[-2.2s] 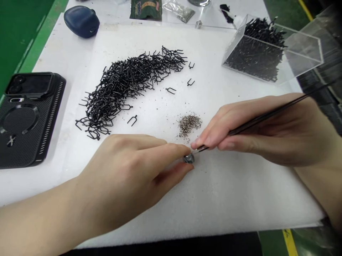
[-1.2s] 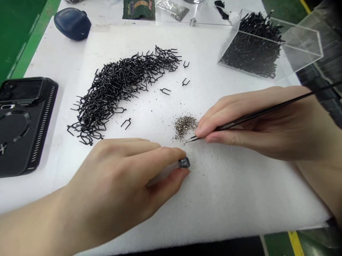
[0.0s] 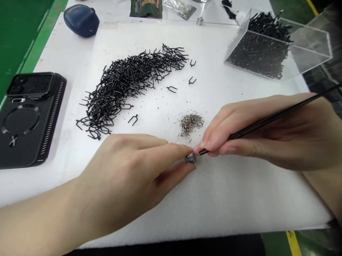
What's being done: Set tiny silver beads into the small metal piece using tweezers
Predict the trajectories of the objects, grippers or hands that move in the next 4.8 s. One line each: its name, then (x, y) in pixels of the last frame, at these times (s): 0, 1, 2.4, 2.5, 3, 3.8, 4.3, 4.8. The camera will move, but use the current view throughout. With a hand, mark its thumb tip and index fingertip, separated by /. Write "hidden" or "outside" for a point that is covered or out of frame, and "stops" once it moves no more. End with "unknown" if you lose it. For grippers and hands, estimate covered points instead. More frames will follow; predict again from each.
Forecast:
black tweezers: (269, 119) (268, 115) (266, 117) (266, 117) (268, 117) (269, 107) (269, 108) (270, 115)
left hand: (185, 158)/(182, 166) (185, 157)/(183, 162) (183, 155)/(182, 161) (183, 155)/(182, 161) (185, 154)/(185, 159) (190, 163)/(183, 153) (186, 162)/(189, 160) (184, 155)/(183, 159)
right hand: (209, 155)/(210, 160) (209, 154)/(208, 161) (207, 153)/(207, 157) (207, 154)/(207, 159) (207, 154)/(207, 160) (205, 138)/(206, 139) (207, 138)/(207, 140) (210, 153)/(211, 158)

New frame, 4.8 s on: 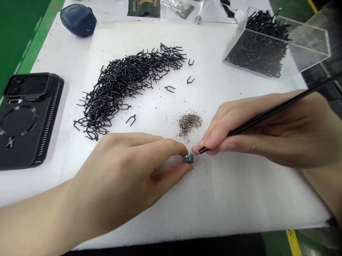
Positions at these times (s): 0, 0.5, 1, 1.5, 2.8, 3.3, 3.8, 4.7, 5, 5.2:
black tweezers: (267, 114) (264, 121) (264, 117) (262, 119) (263, 118) (261, 106) (270, 111) (266, 120) stops
left hand: (182, 155)/(182, 160) (182, 154)/(178, 161) (182, 154)/(179, 159) (181, 153)/(180, 157) (182, 155)/(183, 158) (183, 155)/(179, 156) (186, 156)/(184, 157) (199, 171)/(198, 164) (188, 162)/(188, 160) (183, 160)/(181, 159)
right hand: (208, 154)/(209, 158) (206, 157)/(202, 159) (205, 155)/(205, 155) (205, 155)/(204, 153) (205, 155)/(205, 156) (205, 141)/(205, 141) (208, 147)/(209, 149) (210, 160)/(205, 158) stops

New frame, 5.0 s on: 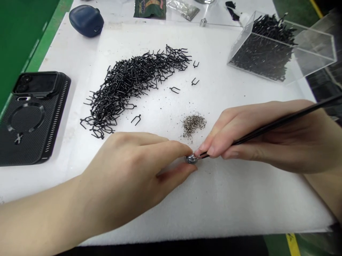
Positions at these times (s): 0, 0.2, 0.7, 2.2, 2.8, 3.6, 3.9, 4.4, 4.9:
black tweezers: (273, 126) (270, 125) (269, 122) (250, 127) stops
small silver metal piece: (192, 159) (192, 159) (191, 159) (191, 156) (190, 160) (188, 144) (187, 140) (189, 130) (190, 130)
small black forked part: (194, 82) (194, 82) (194, 82) (194, 82) (192, 66) hidden hidden hidden hidden
left hand: (191, 162)/(191, 161) (187, 161)/(184, 159) (188, 160)/(187, 159) (181, 157)/(186, 152) (181, 160)/(191, 160) (188, 158)/(211, 138) (195, 166)/(197, 133) (202, 143)/(198, 119) (213, 144)/(201, 118)
right hand: (212, 162)/(208, 158) (212, 160)/(209, 157) (211, 157)/(209, 157) (244, 107)/(218, 92) (200, 76)/(199, 81) unknown

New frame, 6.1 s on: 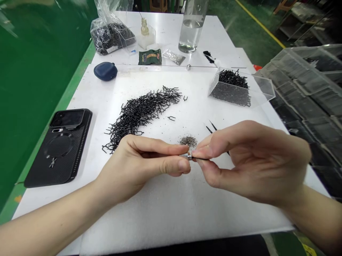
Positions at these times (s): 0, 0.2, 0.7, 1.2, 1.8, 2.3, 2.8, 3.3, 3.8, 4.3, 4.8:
small silver metal piece: (187, 155) (187, 155) (186, 153) (181, 145) (185, 162) (189, 179) stops
small black forked part: (199, 158) (199, 158) (199, 154) (211, 138) (212, 138) (212, 139) (212, 138) (192, 160) stops
left hand: (197, 165)/(188, 151) (200, 167)/(189, 150) (200, 164)/(189, 148) (191, 152)/(188, 136) (191, 178)/(193, 184) (189, 180)/(216, 146) (172, 167)/(222, 147) (190, 166)/(202, 163) (192, 167)/(204, 161) (193, 166)/(204, 163) (192, 168)/(200, 167)
right hand: (195, 159)/(206, 162) (179, 165)/(190, 144) (196, 159)/(211, 157) (171, 149)/(191, 109) (203, 145)/(230, 131) (199, 146)/(234, 130) (197, 146)/(232, 129) (184, 168)/(197, 140) (186, 171)/(196, 139) (186, 172)/(196, 140) (188, 173)/(195, 143)

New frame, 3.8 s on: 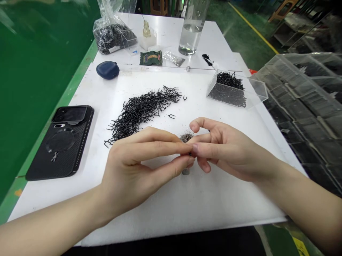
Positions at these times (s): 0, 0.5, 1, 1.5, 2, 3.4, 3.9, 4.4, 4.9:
black tweezers: (217, 134) (217, 134) (217, 134) (217, 134) (217, 134) (217, 134) (246, 101) (235, 116) (232, 118)
small black forked part: (191, 153) (191, 154) (192, 155) (189, 148) (188, 147) hidden hidden hidden hidden
left hand: (191, 159)/(202, 153) (192, 159)/(202, 154) (191, 160)/(199, 158) (190, 155)/(192, 155) (189, 152)/(183, 144) (181, 167)/(189, 166) (182, 165)/(188, 169) stops
right hand: (185, 162)/(195, 135) (185, 163)/(195, 135) (187, 164)/(193, 138) (185, 170)/(193, 151) (185, 169)/(191, 151) (218, 141)/(213, 126) (230, 100)/(224, 103) (201, 137)/(200, 134) (200, 139)/(200, 135)

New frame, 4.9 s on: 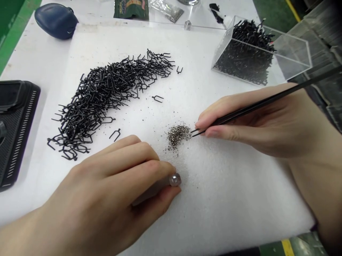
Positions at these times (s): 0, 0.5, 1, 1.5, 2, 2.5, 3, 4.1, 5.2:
black tweezers: (265, 102) (264, 104) (267, 100) (268, 100) (268, 101) (268, 102) (269, 102) (254, 135) (253, 132)
right hand: (198, 136)/(198, 133) (195, 136)/(197, 133) (197, 136)/(199, 131) (197, 139)/(198, 130) (196, 136)/(196, 132) (195, 136)/(195, 134) (195, 138)/(197, 132) (191, 177)/(185, 184) (193, 176)/(192, 178)

